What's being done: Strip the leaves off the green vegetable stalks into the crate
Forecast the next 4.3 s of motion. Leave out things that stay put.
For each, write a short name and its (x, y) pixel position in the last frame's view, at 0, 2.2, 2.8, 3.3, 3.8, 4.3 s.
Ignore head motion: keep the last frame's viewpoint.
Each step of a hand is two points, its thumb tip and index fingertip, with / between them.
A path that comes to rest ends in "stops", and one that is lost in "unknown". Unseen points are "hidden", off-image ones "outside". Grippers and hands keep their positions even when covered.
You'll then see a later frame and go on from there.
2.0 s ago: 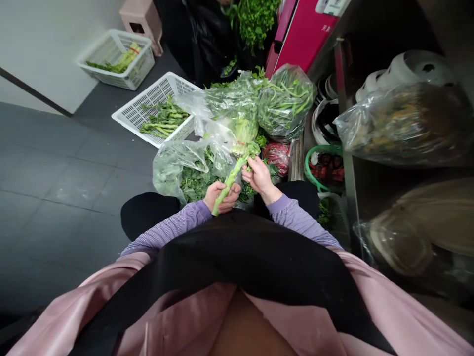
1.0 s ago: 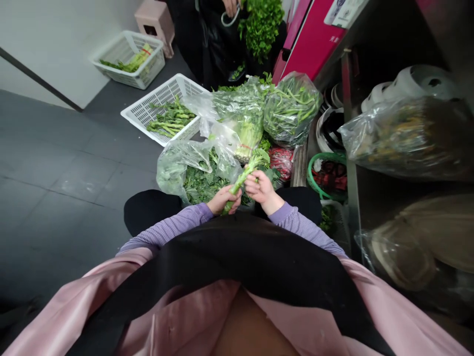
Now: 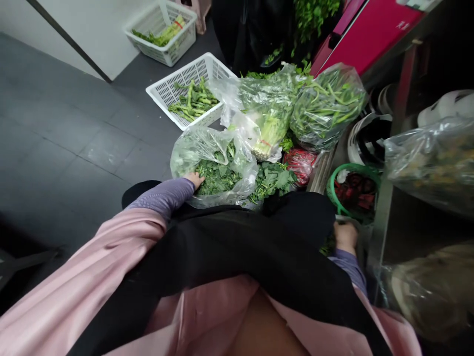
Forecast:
green vegetable stalk: hidden (241, 153) (258, 166) (256, 163) (257, 169) (253, 165)
left hand: (203, 187)/(203, 181) (237, 154)/(244, 166) (252, 175)/(253, 187) (246, 170)/(245, 190) (251, 174)/(252, 191) (250, 170)/(250, 183)
right hand: (337, 215)/(338, 215) (263, 154)/(259, 158) (271, 153)/(271, 159) unknown

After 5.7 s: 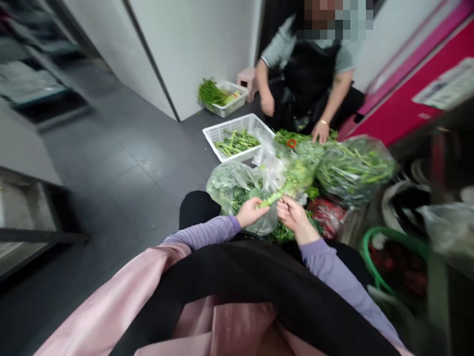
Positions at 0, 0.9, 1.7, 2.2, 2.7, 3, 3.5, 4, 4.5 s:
green vegetable stalk: hidden hidden hidden hidden (286, 207) (297, 201) (284, 190) (285, 198) (284, 199)
right hand: (276, 198)/(280, 205) (295, 190)/(300, 198) (301, 200)/(299, 205) (295, 211)/(294, 207) (299, 195)/(300, 205) (303, 200)/(305, 207) (295, 208)/(305, 217) (295, 195)/(297, 203) (306, 194)/(298, 203)

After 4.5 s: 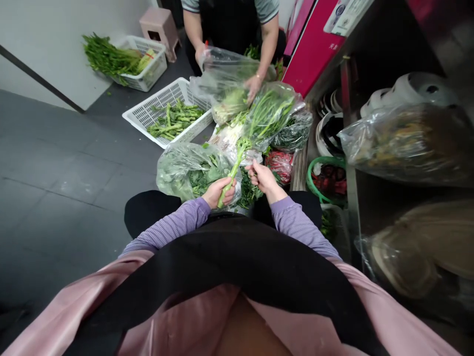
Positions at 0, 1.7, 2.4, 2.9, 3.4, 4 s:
green vegetable stalk: (234, 172) hidden hidden (237, 155) (236, 182) (245, 184)
right hand: (252, 159)/(249, 169) (261, 173)/(259, 171) (258, 162)/(258, 162) (253, 160)/(253, 162) (256, 166)/(259, 172) (266, 172)/(269, 176)

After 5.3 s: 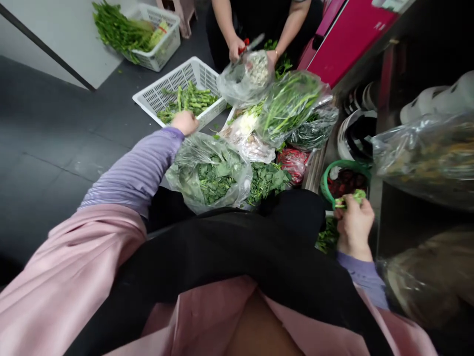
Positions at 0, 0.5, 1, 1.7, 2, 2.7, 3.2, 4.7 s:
green vegetable stalk: hidden hidden (220, 174) (246, 175) (250, 181) stops
left hand: (204, 123)/(199, 124) (219, 179)/(218, 172) (228, 178)/(218, 173) (243, 188)/(239, 183) (249, 187)/(249, 186) (250, 185)/(249, 189) (250, 186)/(251, 191) (245, 180)/(248, 197)

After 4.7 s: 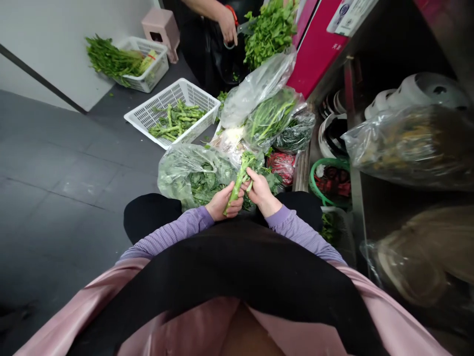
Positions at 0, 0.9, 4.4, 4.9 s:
green vegetable stalk: (239, 181) (256, 182) hidden hidden
branching leafy green stalk: hidden hidden (181, 150) (217, 158)
left hand: (234, 181)/(238, 197) (247, 191)/(243, 201) (185, 154)/(186, 154) (209, 129)/(208, 130)
right hand: (245, 167)/(246, 177) (242, 195)/(247, 197) (327, 219)/(329, 220) (247, 184)/(248, 176)

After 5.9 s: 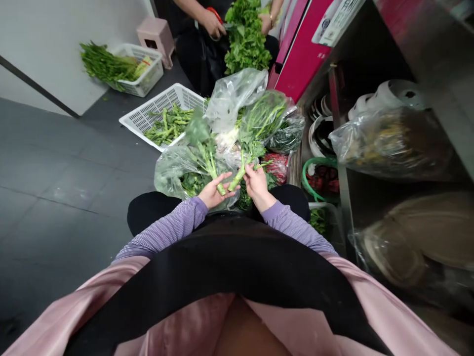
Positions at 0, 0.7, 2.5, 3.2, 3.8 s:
branching leafy green stalk: (210, 165) (212, 169) (223, 165) (236, 177) (237, 182)
green vegetable stalk: (243, 169) (231, 171) (252, 177) (246, 188) (246, 188)
left hand: (227, 176)/(234, 175) (232, 180)/(228, 183) (239, 186)/(235, 188) (238, 192)/(241, 199) (238, 195)/(239, 203)
right hand: (245, 167)/(252, 168) (242, 181)/(241, 185) (250, 178)/(256, 179) (242, 184)/(248, 181) (256, 177)/(262, 179)

